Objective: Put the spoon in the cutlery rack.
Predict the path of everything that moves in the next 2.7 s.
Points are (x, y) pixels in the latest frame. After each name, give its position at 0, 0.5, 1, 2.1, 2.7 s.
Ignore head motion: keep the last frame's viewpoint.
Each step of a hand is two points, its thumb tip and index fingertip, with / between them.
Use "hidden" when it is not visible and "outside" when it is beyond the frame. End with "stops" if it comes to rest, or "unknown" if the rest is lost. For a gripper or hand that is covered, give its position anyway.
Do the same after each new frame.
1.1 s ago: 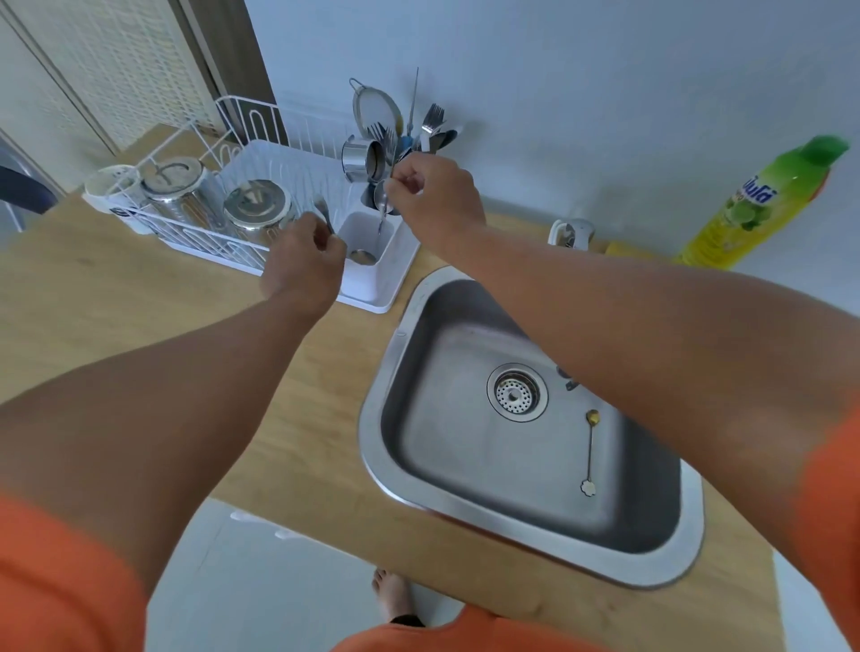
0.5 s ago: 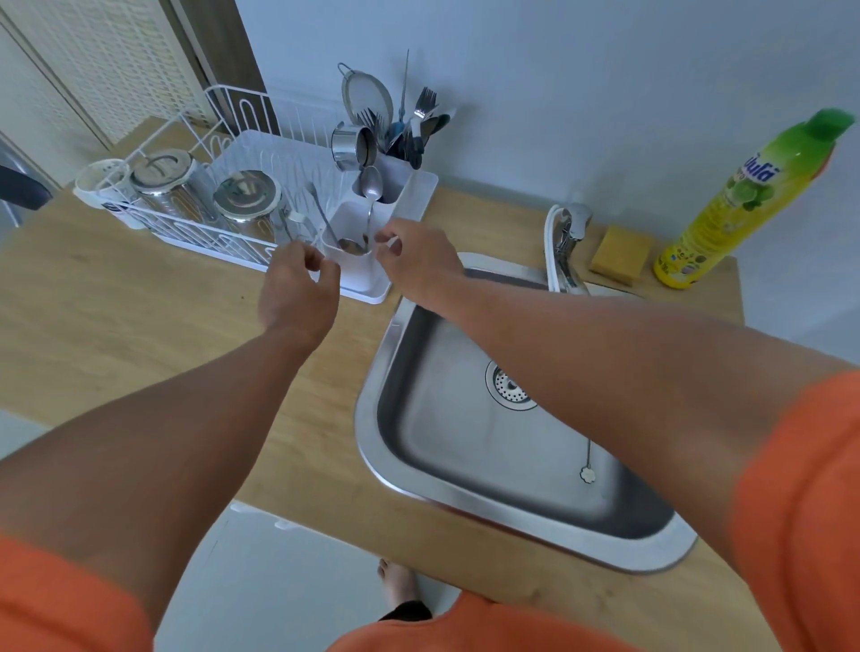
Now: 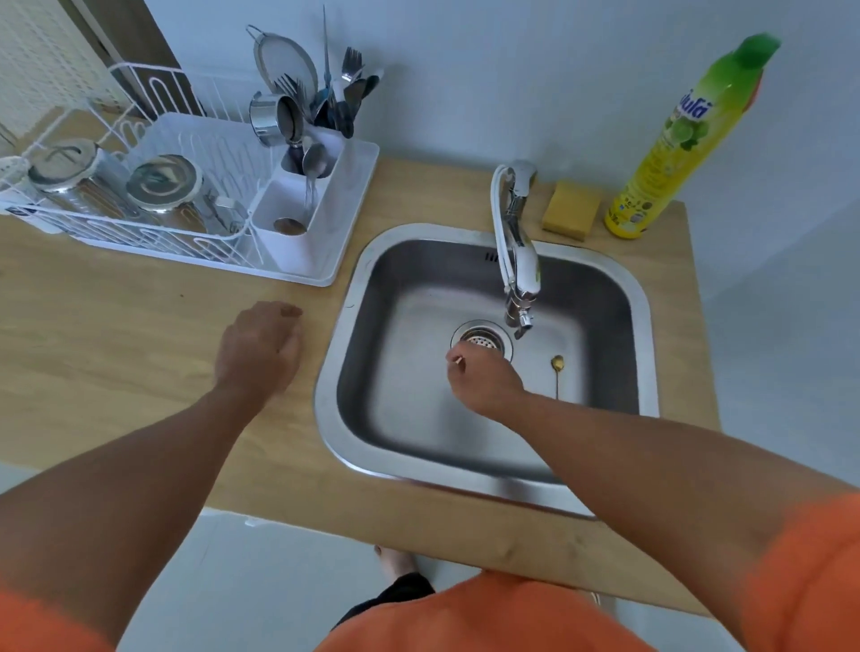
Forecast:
small gold spoon: (558, 384) (557, 392) (544, 400) (305, 230) (224, 167)
left hand: (293, 333)/(291, 318) (309, 349)/(301, 310) stops
right hand: (456, 364)/(448, 363) (557, 394)/(565, 390) (544, 404)/(548, 412) (348, 244)/(363, 252) (292, 166)/(296, 174)

